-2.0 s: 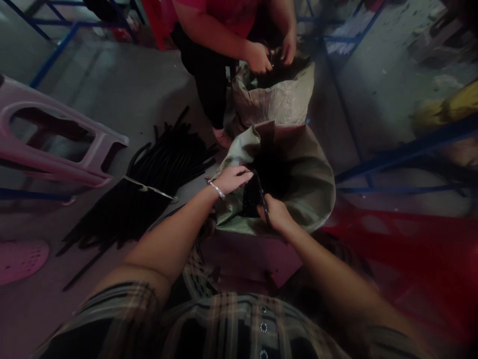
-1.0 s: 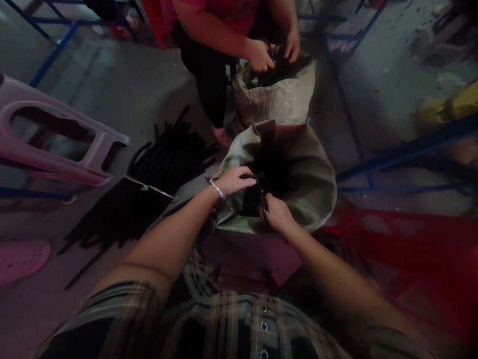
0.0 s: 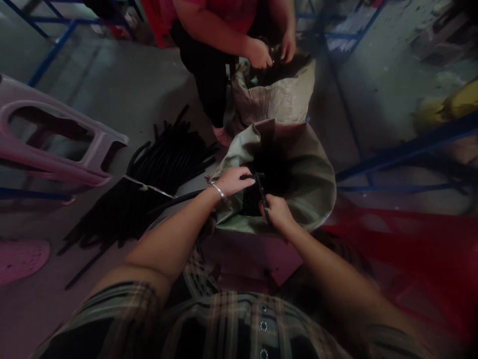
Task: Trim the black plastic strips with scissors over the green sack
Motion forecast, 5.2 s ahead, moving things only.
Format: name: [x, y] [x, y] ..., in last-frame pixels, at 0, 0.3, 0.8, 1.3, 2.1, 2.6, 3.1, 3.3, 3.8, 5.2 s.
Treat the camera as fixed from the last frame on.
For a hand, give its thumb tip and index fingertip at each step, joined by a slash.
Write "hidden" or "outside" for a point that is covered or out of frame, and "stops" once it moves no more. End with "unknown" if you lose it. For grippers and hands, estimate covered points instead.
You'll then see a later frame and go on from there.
right hand: [262, 204]/[264, 209] [262, 202]/[264, 208] [258, 207]/[262, 204] [262, 204]/[264, 206] [262, 204]/[263, 209] [260, 202]/[263, 203] [253, 206]/[257, 204] [253, 202]/[256, 201] [259, 204]/[261, 209] [258, 197]/[260, 196]

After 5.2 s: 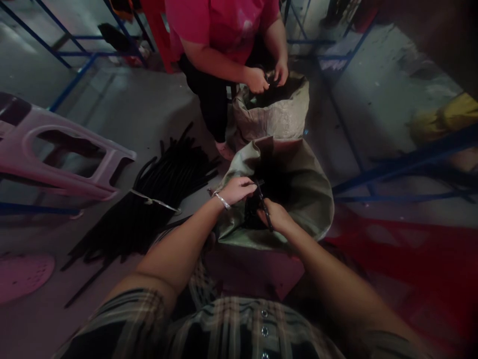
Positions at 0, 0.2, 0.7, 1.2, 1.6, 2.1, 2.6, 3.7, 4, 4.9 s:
right hand: [259, 211]/[261, 209] [259, 211]/[261, 213] [259, 214]/[262, 218] [262, 209]/[265, 215] [258, 213]/[261, 213] [261, 214]/[263, 217] [262, 214]/[265, 221] [260, 217]/[262, 220] [262, 214]/[265, 221] [260, 217]/[262, 217]

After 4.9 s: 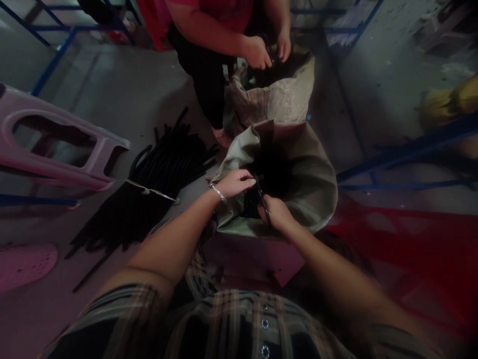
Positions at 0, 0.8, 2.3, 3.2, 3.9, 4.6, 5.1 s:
left hand: [256, 182]/[254, 185] [253, 179]/[250, 184] [255, 180]/[252, 182] [255, 182]/[251, 186] [253, 182]/[255, 179] [256, 184]/[256, 172] [256, 183]/[254, 184]

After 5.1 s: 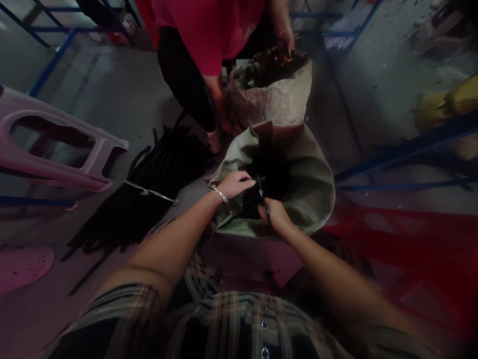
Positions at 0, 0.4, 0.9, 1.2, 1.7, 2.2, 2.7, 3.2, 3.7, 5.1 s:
black scissors: [263, 200] [264, 201] [263, 202] [264, 202] [264, 202] [270, 200] [269, 198] [269, 193] [267, 195] [265, 194]
left hand: [255, 183]/[253, 185] [255, 183]/[253, 186] [254, 182]/[252, 186] [256, 188]/[254, 190] [256, 188]/[254, 190] [257, 185]/[257, 186] [256, 182]/[258, 183] [259, 176]/[259, 179] [258, 179]/[258, 182] [262, 179]/[258, 176]
right hand: [260, 207]/[262, 213] [259, 208]/[262, 214] [258, 207]/[261, 214] [258, 208]/[261, 211] [260, 210]/[261, 206] [261, 197]/[265, 199] [261, 196]/[264, 199] [263, 190]/[266, 194] [263, 198]/[264, 202] [259, 199]/[261, 198]

